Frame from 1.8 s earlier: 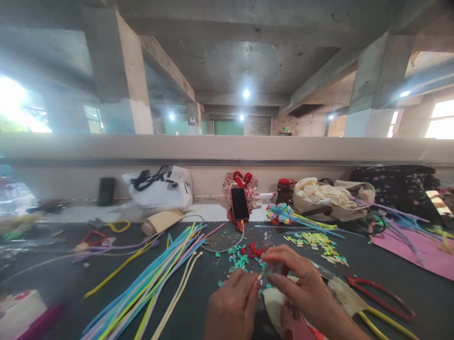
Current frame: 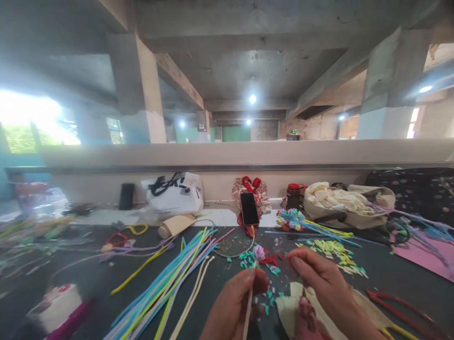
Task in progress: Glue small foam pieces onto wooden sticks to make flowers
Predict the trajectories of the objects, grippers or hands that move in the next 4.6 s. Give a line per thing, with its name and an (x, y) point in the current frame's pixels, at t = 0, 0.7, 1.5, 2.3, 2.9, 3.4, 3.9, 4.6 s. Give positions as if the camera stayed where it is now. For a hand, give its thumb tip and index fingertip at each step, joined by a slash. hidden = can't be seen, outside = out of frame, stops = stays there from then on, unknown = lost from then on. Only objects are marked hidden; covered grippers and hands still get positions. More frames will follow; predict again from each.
cream stick with purple flower head: (255, 266) (242, 259) (246, 267) (242, 265) (241, 265) (245, 264) stops
left hand: (254, 270)/(261, 276) (241, 259)/(254, 262) (253, 267)/(251, 275) (244, 261)/(245, 273) (245, 264)/(242, 274) (252, 269)/(247, 278) (250, 267)/(247, 277) (250, 265)/(248, 276)
right hand: (292, 259)/(285, 263) (233, 282)/(243, 298) (254, 263)/(251, 260) (274, 257)/(282, 266) (282, 268)/(289, 275) (283, 261)/(279, 268) (278, 288)/(270, 297) (271, 281)/(267, 287)

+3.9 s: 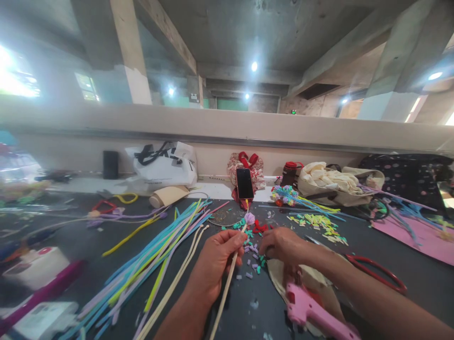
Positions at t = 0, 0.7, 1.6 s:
cream stick with purple flower head: (242, 233) (244, 233) (256, 241)
left hand: (247, 235)/(243, 244) (247, 233)/(244, 242) (261, 245)/(259, 256)

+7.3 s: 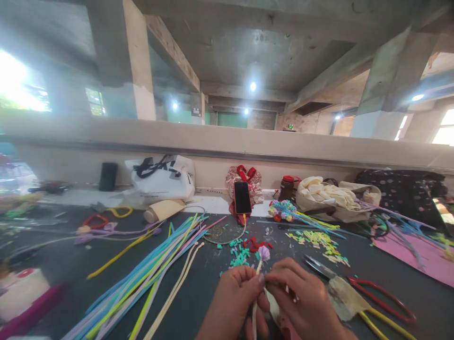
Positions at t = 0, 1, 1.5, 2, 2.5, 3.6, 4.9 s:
cream stick with purple flower head: (259, 268) (259, 267) (258, 267) (259, 270) (260, 271) (264, 285) (266, 286)
small teal foam piece: hidden (270, 280) (269, 280) (268, 281) (280, 262) (271, 277) (268, 278)
left hand: (268, 273)/(264, 291) (271, 275)/(265, 281) (270, 272)/(265, 285) (269, 278)/(267, 305) (261, 273)/(261, 291) (256, 286)/(265, 299) (260, 287)/(269, 301)
right hand: (271, 286)/(265, 285) (272, 272)/(273, 278) (266, 273)/(271, 289) (270, 283)/(269, 290) (286, 264)/(286, 271) (279, 277)/(278, 285) (277, 275)/(277, 285)

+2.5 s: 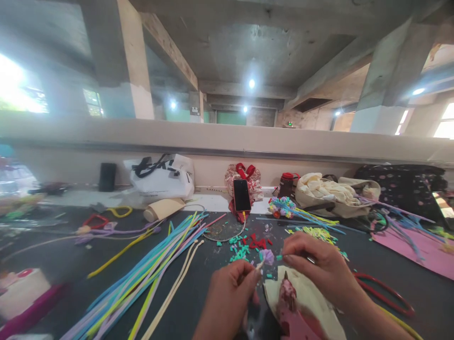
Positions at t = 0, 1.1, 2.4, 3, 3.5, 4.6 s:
cream stick with purple flower head: (259, 267) (263, 281) (265, 282) (265, 281) (261, 273) (248, 255)
small teal foam piece: (279, 258) (270, 273) (267, 274) (268, 273) (265, 266) hidden
left hand: (259, 269)/(260, 287) (256, 282)/(265, 294) (259, 283)/(268, 297) (263, 282)/(268, 300) (257, 272)/(262, 294) (249, 261)/(252, 269)
right hand: (284, 259)/(284, 267) (277, 273)/(276, 281) (276, 271)/(276, 281) (275, 270)/(274, 280) (285, 264)/(272, 258) (284, 270)/(291, 277)

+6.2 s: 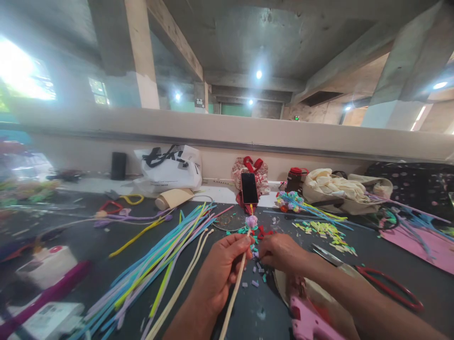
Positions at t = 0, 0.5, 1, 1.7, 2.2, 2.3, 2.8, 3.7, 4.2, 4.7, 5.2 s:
cream stick with purple flower head: (248, 237) (248, 235) (244, 234) (244, 233) (246, 234) (245, 234) (246, 234) (258, 244) (258, 246) (251, 242) (251, 241)
left hand: (252, 238)/(250, 249) (251, 237)/(250, 245) (248, 236)/(248, 242) (248, 235)/(247, 243) (248, 235)/(248, 243) (249, 236)/(249, 244) (250, 236)/(249, 246) (262, 245)/(259, 258) (265, 247)/(261, 263) (258, 243)/(254, 253) (258, 244)/(253, 252)
right hand: (268, 257)/(263, 262) (267, 243)/(260, 246) (270, 237)/(264, 242) (262, 230)/(262, 238) (264, 238)/(258, 242) (260, 244)/(256, 246) (262, 241)/(259, 245) (269, 250)/(270, 253) (266, 255)/(263, 255) (273, 244)/(268, 247) (273, 240)/(266, 242)

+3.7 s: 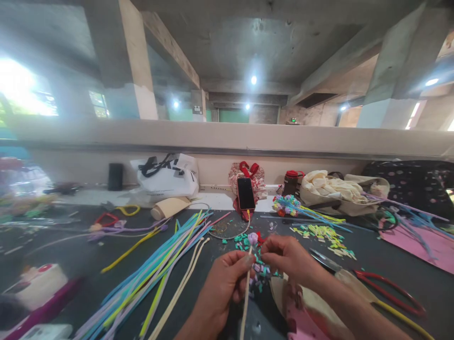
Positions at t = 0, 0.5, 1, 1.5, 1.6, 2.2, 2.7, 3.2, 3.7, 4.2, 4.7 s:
left hand: (255, 254)/(252, 268) (257, 256)/(254, 273) (251, 251)/(247, 262) (251, 253)/(247, 261) (251, 253)/(247, 261) (254, 253)/(249, 261) (253, 248)/(250, 265) (251, 252)/(247, 269) (257, 256)/(253, 274) (260, 256)/(255, 277) (258, 258)/(250, 274)
right hand: (263, 259)/(264, 262) (260, 264)/(256, 264) (269, 251)/(264, 255) (269, 247)/(262, 249) (270, 247)/(262, 249) (263, 258)/(259, 259) (259, 251)/(254, 255) (268, 254)/(265, 254) (260, 266)/(258, 265) (261, 262)/(260, 268) (285, 268)/(286, 275)

